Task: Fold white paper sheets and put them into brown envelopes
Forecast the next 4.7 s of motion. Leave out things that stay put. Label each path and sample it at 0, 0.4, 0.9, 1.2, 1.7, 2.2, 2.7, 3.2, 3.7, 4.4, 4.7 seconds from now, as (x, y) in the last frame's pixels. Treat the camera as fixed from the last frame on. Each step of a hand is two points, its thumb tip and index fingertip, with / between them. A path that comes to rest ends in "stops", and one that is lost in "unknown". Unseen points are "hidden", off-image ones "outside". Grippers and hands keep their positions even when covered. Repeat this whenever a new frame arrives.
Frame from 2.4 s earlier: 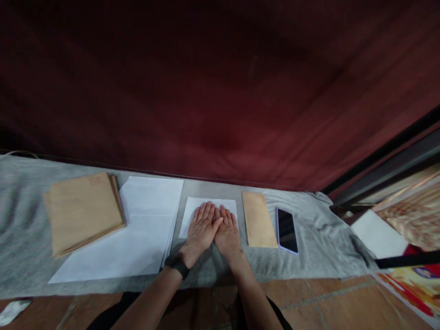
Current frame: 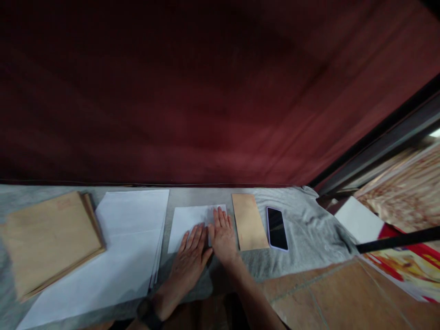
folded white paper sheet: (199, 227) (199, 227) (200, 227) (200, 228) (199, 226) (200, 226) (200, 226) (200, 226) (201, 226) (189, 208) (198, 222)
left hand: (210, 252)/(207, 231) (204, 262)/(200, 239) (200, 269)/(183, 243) (194, 264)/(193, 239) (197, 256)/(195, 239) (194, 232)/(198, 217) (195, 233)/(188, 217) (190, 238)/(185, 221) (204, 251)/(201, 230) (194, 227)/(192, 238) (199, 238)/(199, 240)
right hand: (210, 226)/(214, 212) (203, 248)/(205, 229) (211, 250)/(225, 230) (203, 257)/(207, 236) (211, 246)/(218, 228) (200, 227)/(201, 215) (209, 222)/(220, 209) (216, 224)/(224, 212) (226, 224)/(228, 218) (226, 210)/(225, 205) (221, 224)/(219, 219)

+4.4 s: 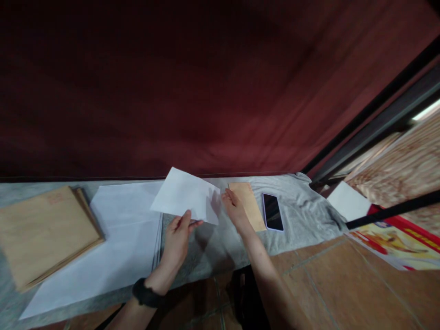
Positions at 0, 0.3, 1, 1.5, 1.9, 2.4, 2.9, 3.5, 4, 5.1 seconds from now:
folded white paper sheet: (186, 195) (196, 209) (200, 218) stops
left hand: (193, 213)/(191, 222) (198, 224)/(198, 225) (203, 233)/(198, 217) (202, 230)/(198, 215) (200, 219)/(198, 205) (195, 217)/(184, 204) (195, 228)/(195, 209) (196, 240)/(186, 222) (202, 242)/(199, 222) (198, 217)/(198, 203)
right hand: (223, 196)/(222, 192) (219, 209)/(217, 206) (225, 221)/(219, 210) (225, 213)/(226, 205) (204, 221)/(201, 208) (215, 214)/(218, 202) (205, 225)/(206, 208) (211, 234)/(217, 215) (208, 232)/(211, 214) (201, 213)/(202, 202)

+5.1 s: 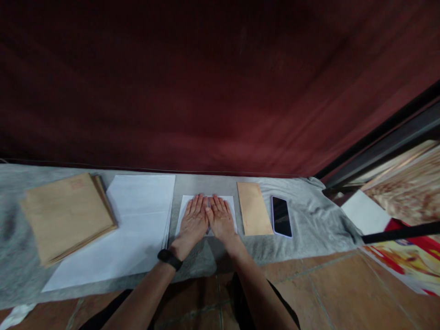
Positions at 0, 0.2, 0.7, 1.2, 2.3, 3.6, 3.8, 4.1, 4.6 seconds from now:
left hand: (204, 214)/(206, 200) (202, 213)/(201, 198) (197, 214)/(190, 200) (207, 230)/(206, 211) (204, 238)/(193, 217) (214, 238)/(216, 219) (207, 239)/(212, 222) (202, 232)/(207, 216) (207, 234)/(209, 217)
right hand: (208, 210)/(210, 199) (211, 210)/(216, 198) (217, 212)/(229, 199) (213, 216)/(221, 201) (215, 221)/(223, 205) (222, 203)/(223, 194) (225, 207)/(223, 203) (230, 213)/(227, 212) unknown

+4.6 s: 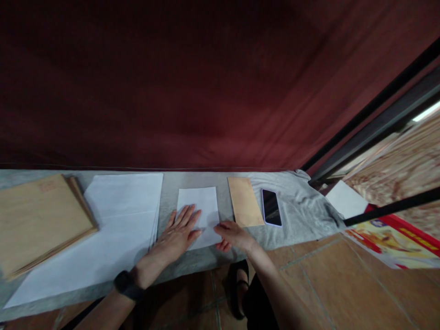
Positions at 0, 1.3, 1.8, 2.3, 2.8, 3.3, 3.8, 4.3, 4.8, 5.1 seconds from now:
left hand: (198, 230)/(200, 213) (194, 231)/(202, 220) (193, 214)/(188, 199) (187, 215)/(181, 199) (197, 248)/(194, 225) (179, 254)/(191, 235) (183, 239)/(189, 234) (181, 220)/(181, 224) (181, 205)/(182, 212) (182, 210)/(182, 201)

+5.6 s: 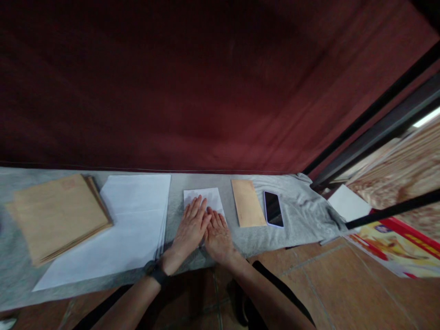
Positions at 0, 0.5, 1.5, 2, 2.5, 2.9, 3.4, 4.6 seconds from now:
folded white paper sheet: (203, 216) (203, 216) (204, 217) (204, 218) (204, 216) (211, 189) (208, 224) (208, 213)
left hand: (205, 216)/(203, 200) (197, 220)/(190, 205) (197, 208)/(192, 195) (186, 202)/(181, 195) unknown
right hand: (203, 229)/(203, 213) (209, 229)/(217, 211) (206, 203)/(210, 192) (220, 202)/(221, 196) (220, 199)/(218, 199) (233, 191)/(226, 186) (227, 238)/(215, 234) (225, 212)/(227, 201)

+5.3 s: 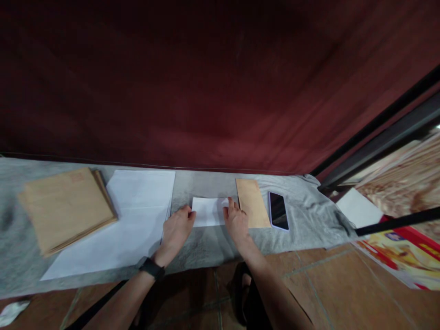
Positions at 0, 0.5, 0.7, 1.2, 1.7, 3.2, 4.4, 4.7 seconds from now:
left hand: (192, 213)/(190, 216) (192, 212)/(190, 214) (193, 212)/(190, 214) (218, 222)/(213, 206) (204, 218)/(199, 203) (216, 222)/(215, 205) (203, 218)/(198, 202) (199, 217)/(194, 202)
right hand: (227, 209)/(229, 199) (209, 217)/(210, 203) (207, 220)/(210, 205) (211, 222)/(209, 207) (216, 217)/(220, 203) (218, 216)/(222, 202) (210, 227)/(219, 210) (214, 227)/(225, 211)

